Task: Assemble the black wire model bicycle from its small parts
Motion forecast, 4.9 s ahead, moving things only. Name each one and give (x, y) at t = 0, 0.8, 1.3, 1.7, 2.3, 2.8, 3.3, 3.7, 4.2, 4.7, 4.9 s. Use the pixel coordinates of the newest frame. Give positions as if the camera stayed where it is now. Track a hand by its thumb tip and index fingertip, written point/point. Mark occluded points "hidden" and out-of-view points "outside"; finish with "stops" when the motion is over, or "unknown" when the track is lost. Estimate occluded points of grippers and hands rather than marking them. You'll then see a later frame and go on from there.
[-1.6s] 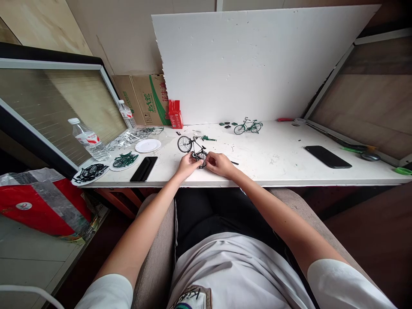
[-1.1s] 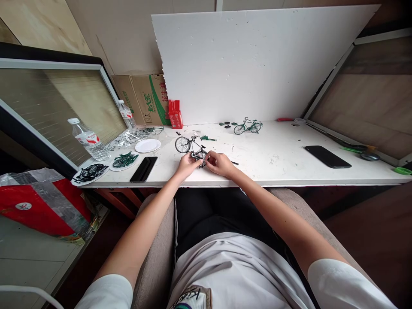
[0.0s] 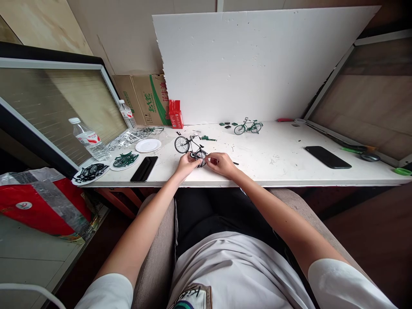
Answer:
right hand: (207, 162)/(205, 161) (208, 161)/(208, 163) (209, 162)/(208, 163) (209, 163)/(207, 164) (222, 144)/(220, 143) (218, 147)/(216, 150) (216, 144)/(216, 146) (217, 142)/(218, 146) (206, 158)/(205, 160) (203, 161)/(204, 162) (203, 161)/(204, 162)

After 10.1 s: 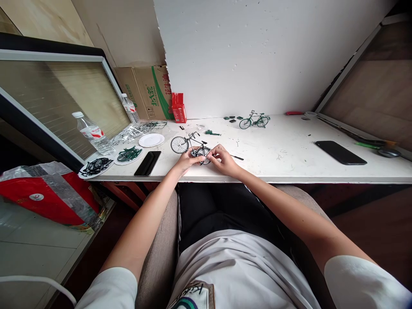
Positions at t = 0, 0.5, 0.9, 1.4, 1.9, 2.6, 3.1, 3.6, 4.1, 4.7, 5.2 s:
small black screwdriver: (238, 157) (238, 157) (238, 157) (238, 157) (238, 157) (236, 157) (235, 156) (216, 147) (212, 153) stops
right hand: (207, 156)/(208, 158) (207, 157)/(208, 158) (207, 157)/(208, 158) (207, 156)/(209, 157) (207, 157)/(209, 158) (217, 145)/(218, 148) (230, 158)/(238, 158) (215, 148)/(215, 147) (211, 153)/(211, 153) stops

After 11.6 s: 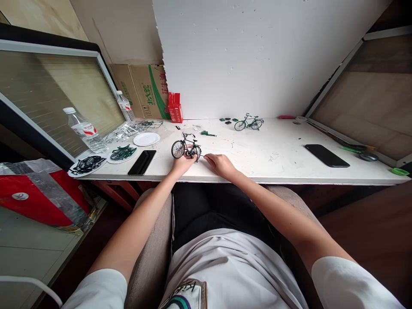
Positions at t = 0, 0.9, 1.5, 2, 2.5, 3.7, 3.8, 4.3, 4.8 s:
small black screwdriver: (206, 156) (208, 155) (207, 154) (208, 157) (207, 155) (206, 156) (206, 156) (206, 155) (219, 146)
right hand: (206, 158)/(205, 160) (206, 152)/(206, 163) (206, 153)/(206, 159) (206, 157)/(208, 160) (204, 151)/(204, 163) (206, 157)/(206, 161) (206, 156)/(204, 162) (206, 154)/(204, 161) (211, 148)/(217, 153)

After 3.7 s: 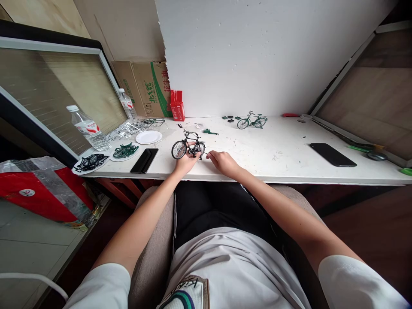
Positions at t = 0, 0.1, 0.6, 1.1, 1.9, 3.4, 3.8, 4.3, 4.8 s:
small black screwdriver: (209, 154) (209, 154) (209, 154) (221, 144) (223, 144) (212, 153) stops
right hand: (209, 156)/(208, 160) (209, 154)/(207, 161) (208, 152)/(207, 160) (213, 146)/(219, 152) (222, 142)/(218, 151) (209, 153)/(211, 154) (208, 155)/(209, 155) stops

